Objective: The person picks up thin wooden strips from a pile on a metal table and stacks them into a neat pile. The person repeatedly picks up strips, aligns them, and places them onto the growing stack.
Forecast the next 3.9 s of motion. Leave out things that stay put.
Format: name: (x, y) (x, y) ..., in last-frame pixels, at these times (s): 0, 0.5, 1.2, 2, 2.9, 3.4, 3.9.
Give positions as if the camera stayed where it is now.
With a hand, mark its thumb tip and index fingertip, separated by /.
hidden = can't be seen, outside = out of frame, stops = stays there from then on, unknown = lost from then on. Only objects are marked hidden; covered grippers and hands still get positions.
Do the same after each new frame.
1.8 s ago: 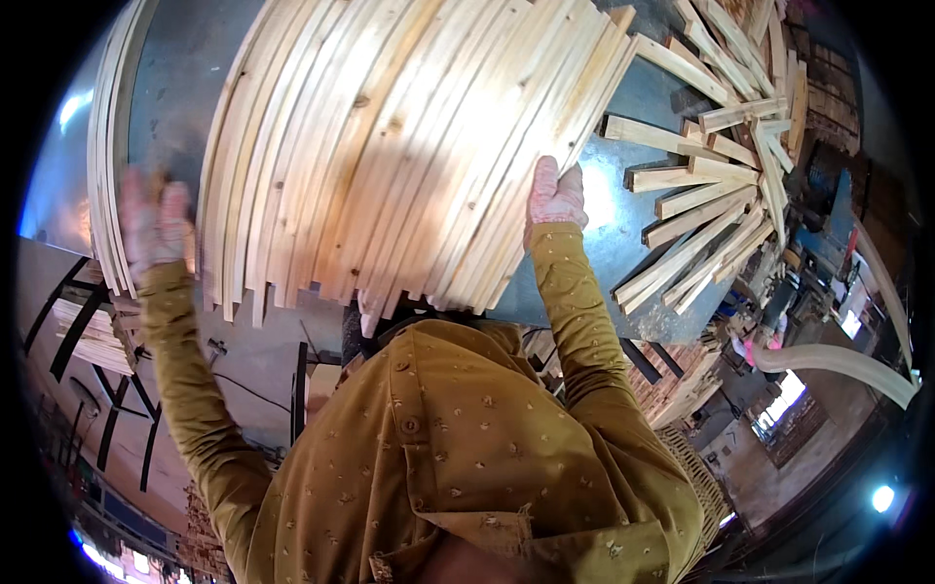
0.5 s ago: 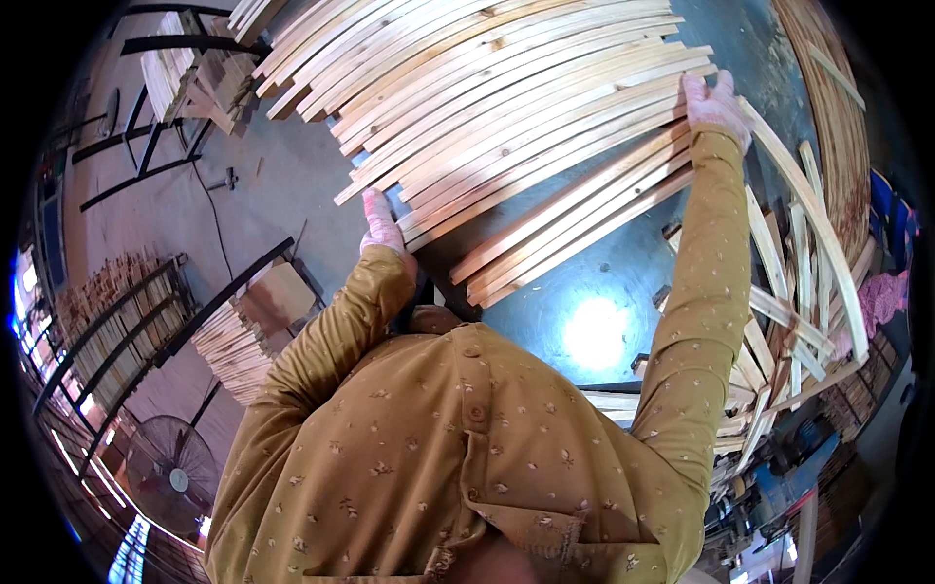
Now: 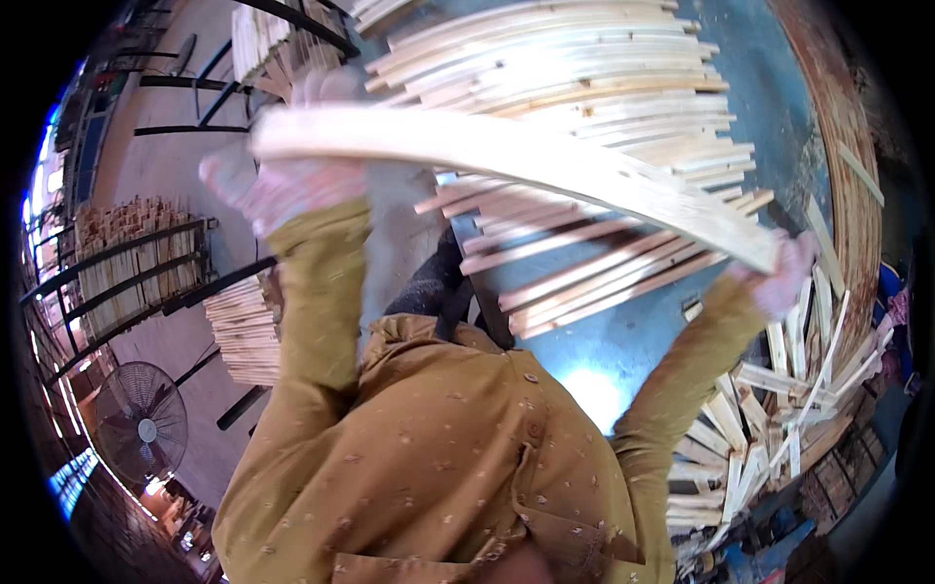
wide batch of wooden strips: (570, 131) (570, 131) (587, 145) (492, 41) (492, 41) (492, 41) (576, 123)
small bundle of curved wooden strips: (380, 10) outside outside (190, 62) (242, 47) hidden hidden
curved pale wooden strip: (526, 158) outside hidden hidden hidden hidden hidden
left hand: (277, 142)/(352, 120) outside outside (210, 71)/(185, 91) (285, 10)/(270, 11) outside (588, 39)/(584, 17)
right hand: (769, 221)/(788, 218) (662, 319)/(671, 327) (638, 252)/(646, 278) outside (322, 41)/(340, 27) (536, 179)/(569, 192) (673, 200)/(684, 215)

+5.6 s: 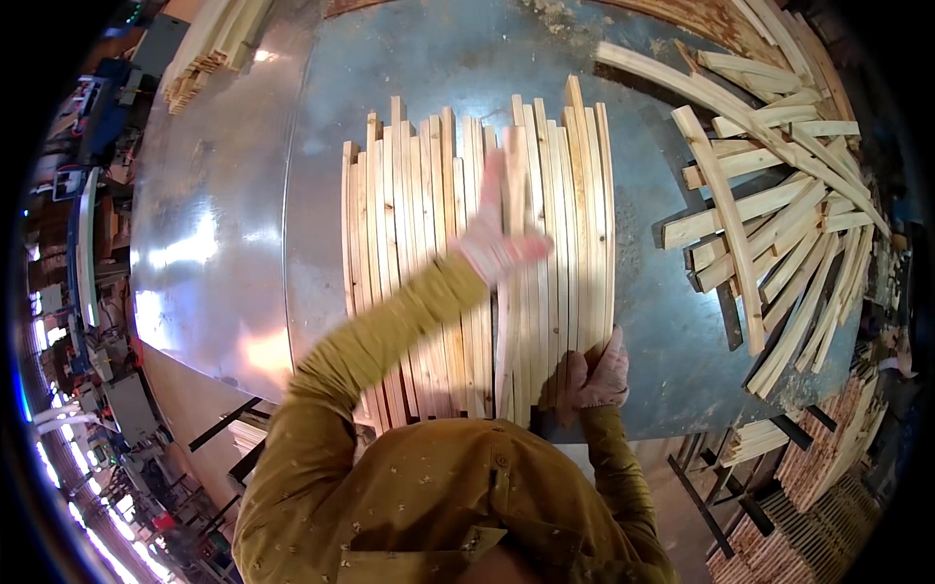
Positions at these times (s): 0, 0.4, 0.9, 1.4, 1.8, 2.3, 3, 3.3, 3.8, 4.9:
wide batch of wooden strips: (475, 263) (465, 242) (465, 242) (465, 242) (465, 242) (465, 274) (444, 255) (441, 253) (320, 105) (377, 243)
curved pale wooden strip: (511, 270) (538, 267) (741, 491) (743, 469) hidden hidden hidden hidden hidden hidden
left hand: (541, 220)/(517, 156) (600, 203)/(515, 126) (582, 318)/(574, 305) (601, 262)/(605, 228) (549, 306)/(541, 270) (345, 266)/(315, 248) (359, 245)/(327, 215) (351, 228)/(345, 211) (122, 197)/(150, 139) (304, 278)/(278, 268)
right hand: (576, 357)/(623, 328) (550, 376)/(572, 343) (693, 488)/(698, 483) (724, 457)/(719, 459) (749, 451)/(753, 448) (586, 267)/(609, 233) (549, 200)/(572, 170) (548, 214)/(546, 183) (647, 87)/(620, 54) (484, 270)/(500, 228)

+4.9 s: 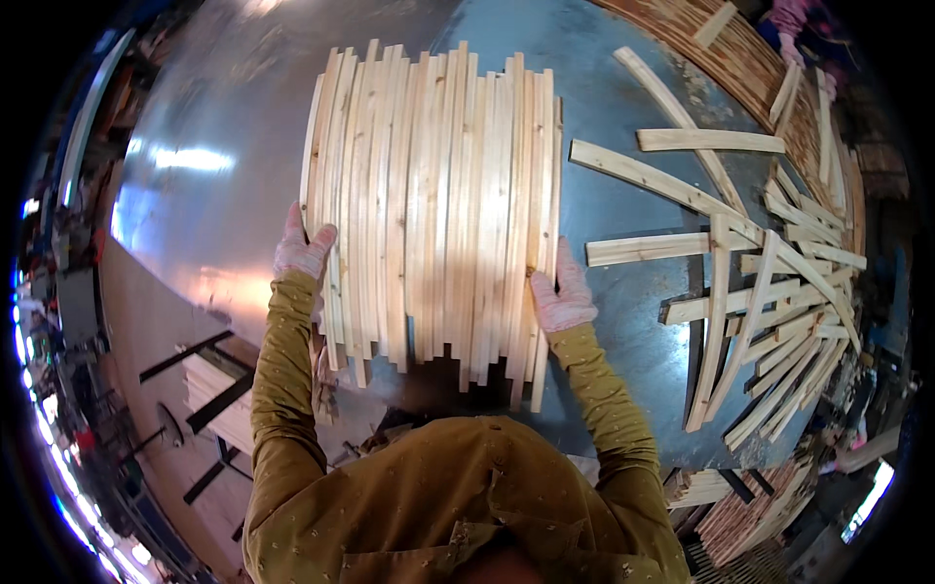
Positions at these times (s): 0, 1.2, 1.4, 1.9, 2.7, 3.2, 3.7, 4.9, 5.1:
wide batch of wooden strips: (431, 212) (215, 226) (203, 231) stops
curved pale wooden strip: (552, 248) (309, 270) (298, 271) (184, 387) hidden hidden hidden hidden hidden
curved pale wooden strip: hidden hidden hidden hidden hidden hidden (232, 228) (184, 488) (227, 477)
left hand: (328, 223)/(296, 202) (202, 234)/(187, 209) (204, 234)/(185, 216) (199, 400)/(185, 387) (263, 447)/(264, 448) (193, 481)/(189, 475) (200, 316)/(214, 310) (209, 486)/(208, 475) (244, 478)/(238, 485)
right hand: (536, 276)/(563, 240) (293, 259)/(317, 244) (282, 254)/(302, 240) (240, 239)/(263, 232) (237, 253)/(254, 238) (256, 266)/(273, 246) (346, 334)/(348, 303) (233, 481)/(214, 472) (258, 474)/(248, 467)

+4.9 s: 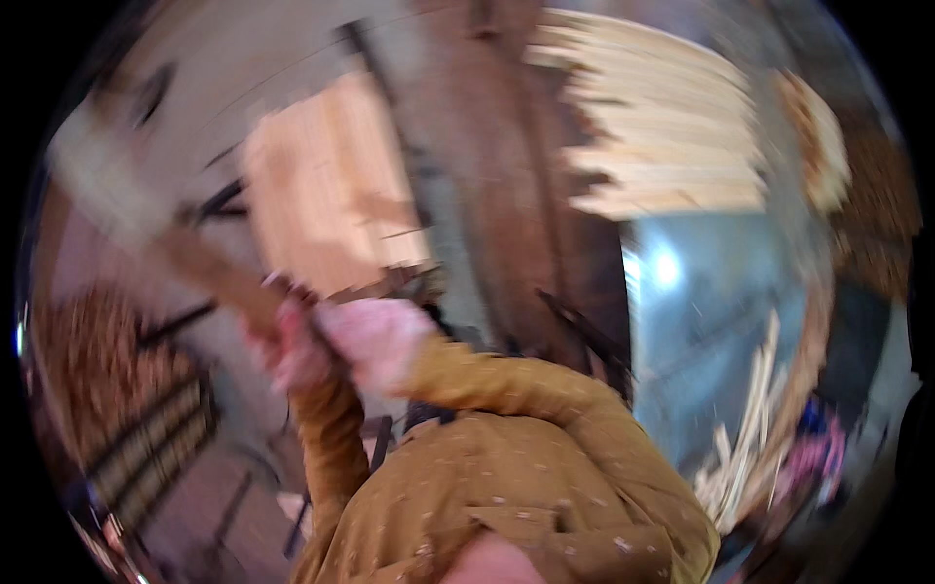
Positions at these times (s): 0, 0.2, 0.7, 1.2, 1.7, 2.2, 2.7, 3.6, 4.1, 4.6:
curved pale wooden strip: (183, 255) (203, 256) hidden hidden hidden hidden hidden hidden hidden hidden
tan wooden strip: hidden hidden hidden (709, 501) (706, 486) (747, 465) (753, 442) (748, 439) hidden hidden
thin bunch of wooden strips: hidden hidden hidden (748, 386) (748, 386) (748, 386) (774, 404) (709, 410) (698, 380) (672, 322)
curved pale wooden strip: hidden hidden hidden hidden hidden hidden hidden (676, 442) (676, 442) (699, 440)
left hand: (263, 312)/(260, 278) (229, 282)/(208, 280) (278, 243)/(271, 244) (608, 344)/(620, 302) (718, 546)/(732, 534) (757, 425)/(774, 405) (698, 420)/(721, 398) (738, 401)/(730, 408) (717, 406)/(708, 399) (685, 370)/(686, 333)
right hand: (344, 352)/(320, 308) (409, 378)/(392, 353) (538, 358)/(544, 339) (650, 453)/(659, 456) (670, 486)/(676, 494) (688, 481)/(701, 479) (772, 410)/(769, 417) (708, 443)/(711, 426) (706, 421)/(708, 411) (689, 440)/(698, 428)

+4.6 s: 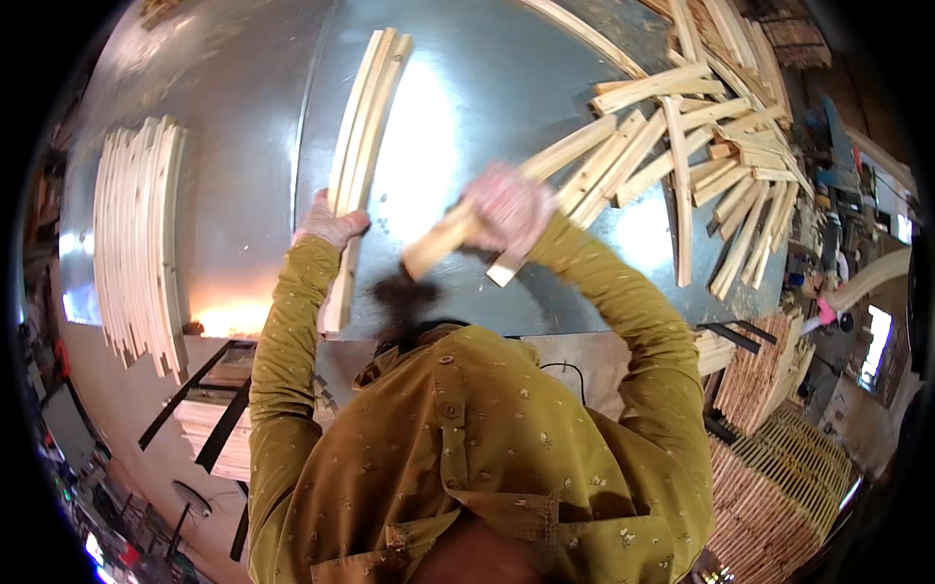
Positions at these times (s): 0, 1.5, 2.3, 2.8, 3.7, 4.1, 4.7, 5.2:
thin bunch of wooden strips: (358, 175) (451, 152) (359, 171) (301, 183) (259, 160) outside hidden hidden
curved pale wooden strip: (511, 193) (364, 161) hidden hidden hidden hidden hidden hidden
knotted wooden strip: hidden hidden (474, 119) (474, 119) (474, 119) (474, 119) (353, 137) hidden
curved pale wooden strip: hidden hidden hidden (351, 171) (486, 121) (486, 114) (359, 123) hidden
left hand: (367, 216)/(337, 191) (467, 258)/(455, 234) (385, 259)/(388, 238) (337, 263)/(320, 243) (283, 270)/(258, 277) (234, 23)/(215, 38) (403, 156)/(397, 141) (463, 154)/(446, 157)
right hand: (463, 242)/(471, 202) (456, 170)/(459, 163) (401, 212)/(432, 164) (365, 160)/(350, 167) (465, 190)/(491, 143) (465, 203)/(486, 150) (472, 140)/(484, 112) (493, 208)/(503, 171)

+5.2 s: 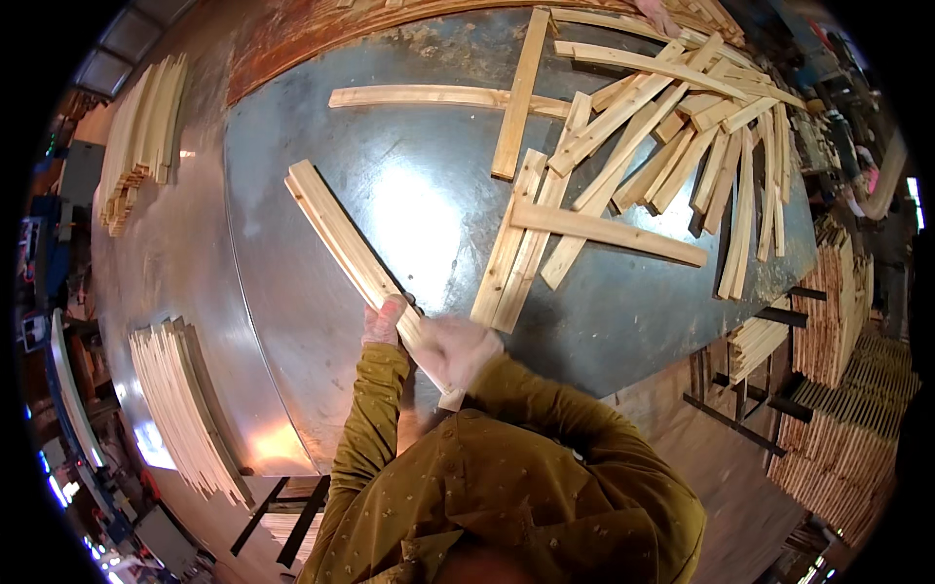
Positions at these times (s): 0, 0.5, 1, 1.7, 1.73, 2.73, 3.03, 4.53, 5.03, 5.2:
narrow stack of wooden strips: (365, 277) (316, 318) (309, 308) (309, 308) (309, 308) (309, 308) (309, 308) (309, 304) (311, 326) (311, 326)
curved pale wooden strip: hidden (458, 148) (362, 225) (170, 167) (167, 161) hidden hidden hidden hidden hidden
curved pale wooden strip: hidden hidden hidden hidden hidden (428, 153) (416, 185) (319, 294) (322, 318) (322, 318)
wooden strip with dark knots: (504, 248) (504, 248) (504, 248) (504, 248) (504, 248) (504, 248) (504, 248) (504, 248) (422, 281) (401, 316)
long pale wooden strip: hidden (531, 184) (531, 184) (477, 178) (478, 180) (460, 220) (460, 220) (480, 256) (498, 185) (497, 235)
left hand: (384, 302)/(380, 302) (352, 357)/(316, 359) (395, 343)/(393, 331) (194, 224)/(189, 233) (197, 208)/(190, 215) (392, 190)/(341, 165) (365, 273)/(357, 257) (363, 385)/(317, 371) (439, 365)/(411, 337) (417, 361)/(405, 340)
right hand: (429, 341)/(432, 297) (483, 202)/(463, 182) (431, 267)/(448, 225) (475, 253)/(487, 210) (476, 254)/(488, 211) (483, 149)/(473, 114) (453, 186)/(475, 131) (447, 265)/(487, 221) (500, 118)/(455, 115) (486, 180)/(437, 194)

